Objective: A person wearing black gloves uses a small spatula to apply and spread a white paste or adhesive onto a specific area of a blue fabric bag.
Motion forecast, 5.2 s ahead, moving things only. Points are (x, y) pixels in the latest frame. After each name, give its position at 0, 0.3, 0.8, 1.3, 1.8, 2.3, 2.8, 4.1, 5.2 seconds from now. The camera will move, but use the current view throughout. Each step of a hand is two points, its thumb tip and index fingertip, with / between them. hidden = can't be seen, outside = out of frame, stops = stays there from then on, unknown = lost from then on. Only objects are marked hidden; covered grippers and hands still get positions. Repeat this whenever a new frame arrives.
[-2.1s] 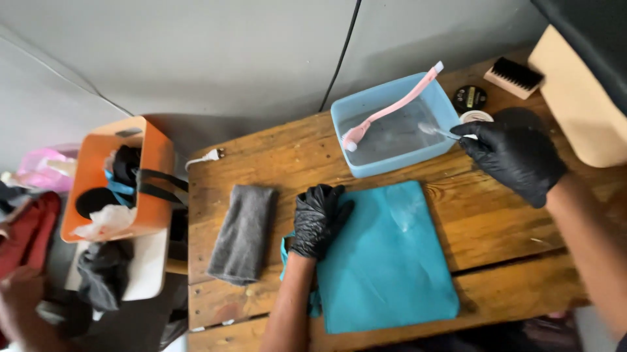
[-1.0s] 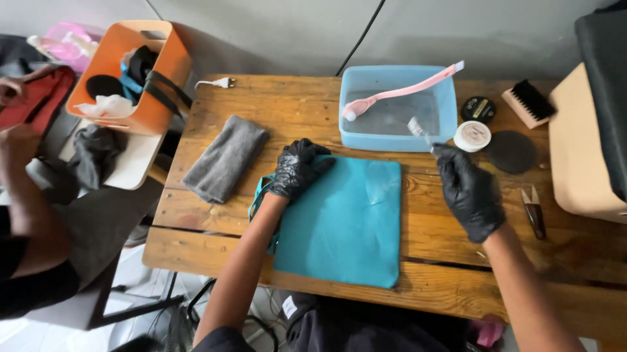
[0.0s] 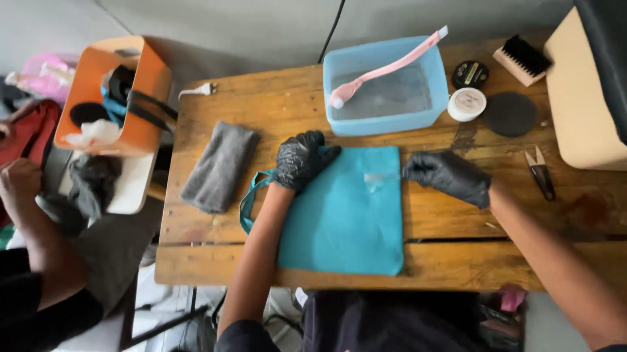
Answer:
small clear toothbrush: (390, 176) (383, 178) (385, 187) (377, 185) (374, 176) (370, 171) (379, 173) (383, 173) (396, 158)
right hand: (403, 176)/(404, 175) (398, 174)/(397, 165) (399, 183)/(399, 177) (385, 174)/(381, 164) (383, 169)/(378, 163) (383, 171)/(378, 164) (396, 176)/(389, 168) (398, 170)/(392, 165) (409, 160)/(406, 154)

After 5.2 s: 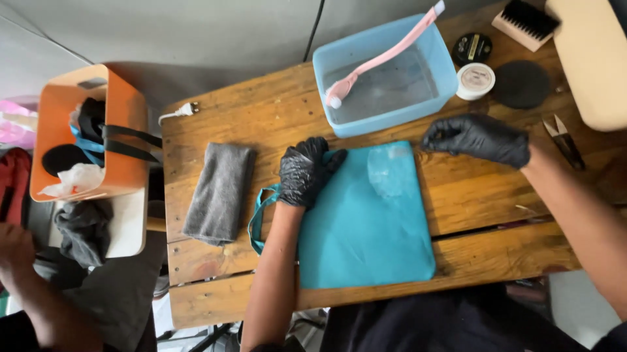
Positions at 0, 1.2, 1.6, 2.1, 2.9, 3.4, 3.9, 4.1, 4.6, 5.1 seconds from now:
small clear toothbrush: (411, 151) (410, 151) (396, 148) (412, 152) (391, 182) (410, 176) (418, 185) (418, 161) (402, 173) (393, 184)
right hand: (426, 151)/(422, 145) (426, 153)/(419, 145) (409, 157)/(404, 145) (428, 160)/(419, 150) (403, 167)/(392, 164) (432, 162)/(417, 160) (437, 163)/(425, 162) (440, 156)/(430, 154) (412, 167)/(400, 157) (406, 154)/(394, 148)

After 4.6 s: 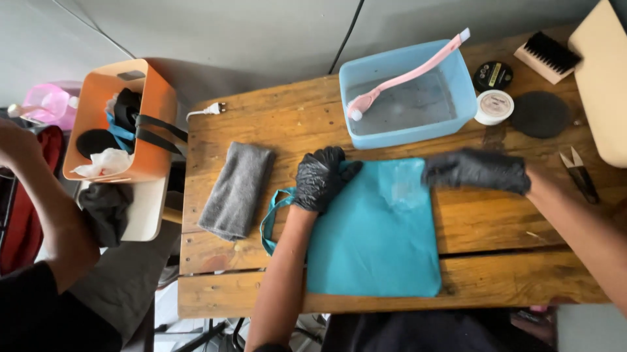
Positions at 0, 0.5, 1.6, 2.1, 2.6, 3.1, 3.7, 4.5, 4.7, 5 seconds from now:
teal fabric bag: (373, 229) (371, 232) (372, 229) (371, 229) (372, 228) (372, 229) (372, 229) (410, 240) stops
small clear toothbrush: (415, 186) (406, 196) (404, 167) (418, 165) (433, 162) (422, 160) (395, 176) (402, 179) (398, 187) (406, 189)
left hand: (360, 170)/(339, 164) (359, 170)/(338, 164) (359, 168)/(338, 162) (359, 168)/(337, 164) (356, 164)/(337, 164) (356, 164)/(337, 163) (360, 168)/(338, 165) (371, 183)/(356, 187) stops
right hand: (427, 181)/(415, 170) (422, 169)/(410, 162) (425, 165)/(407, 160) (442, 179)/(421, 163) (455, 169)/(441, 166) (438, 166)/(436, 167) (411, 185)/(407, 175) (422, 199)/(418, 185) (419, 202)/(417, 191) (424, 206)/(425, 202)

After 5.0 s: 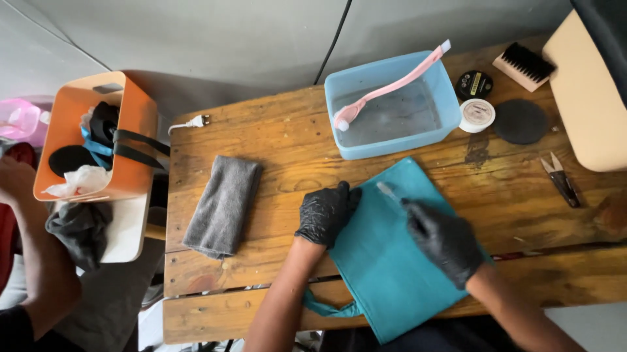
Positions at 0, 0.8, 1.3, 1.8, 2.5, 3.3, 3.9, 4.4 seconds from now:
small clear toothbrush: (394, 197) (407, 197) (396, 196) (404, 210) (410, 213) (413, 222) (434, 189) (418, 188)
left hand: (359, 194)/(344, 192) (354, 200)/(343, 191) (357, 196)/(342, 191) (360, 192)/(343, 194) (351, 192)/(336, 198) (418, 252)/(366, 201) (422, 259)/(360, 203) (418, 260)/(357, 203)
right hand: (413, 214)/(413, 209) (418, 223)/(415, 209) (410, 217)/(408, 204) (423, 229)/(424, 223) (433, 233)/(433, 223) (439, 244)/(436, 223) (439, 230)/(435, 209) (423, 222)/(419, 205)

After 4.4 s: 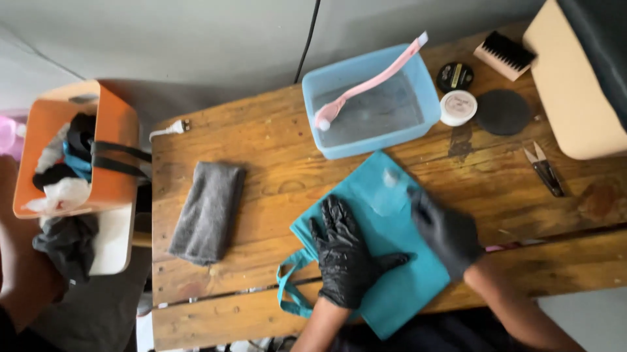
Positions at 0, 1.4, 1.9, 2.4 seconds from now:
small clear toothbrush: (402, 186) (388, 112) (411, 113) (415, 119)
left hand: (403, 258)/(340, 203) (321, 205)/(316, 201) (295, 218)/(297, 225) (319, 215)/(289, 209)
right hand: (407, 220)/(403, 203) (393, 109)/(396, 107) (424, 127)/(417, 119) (436, 136)/(426, 117)

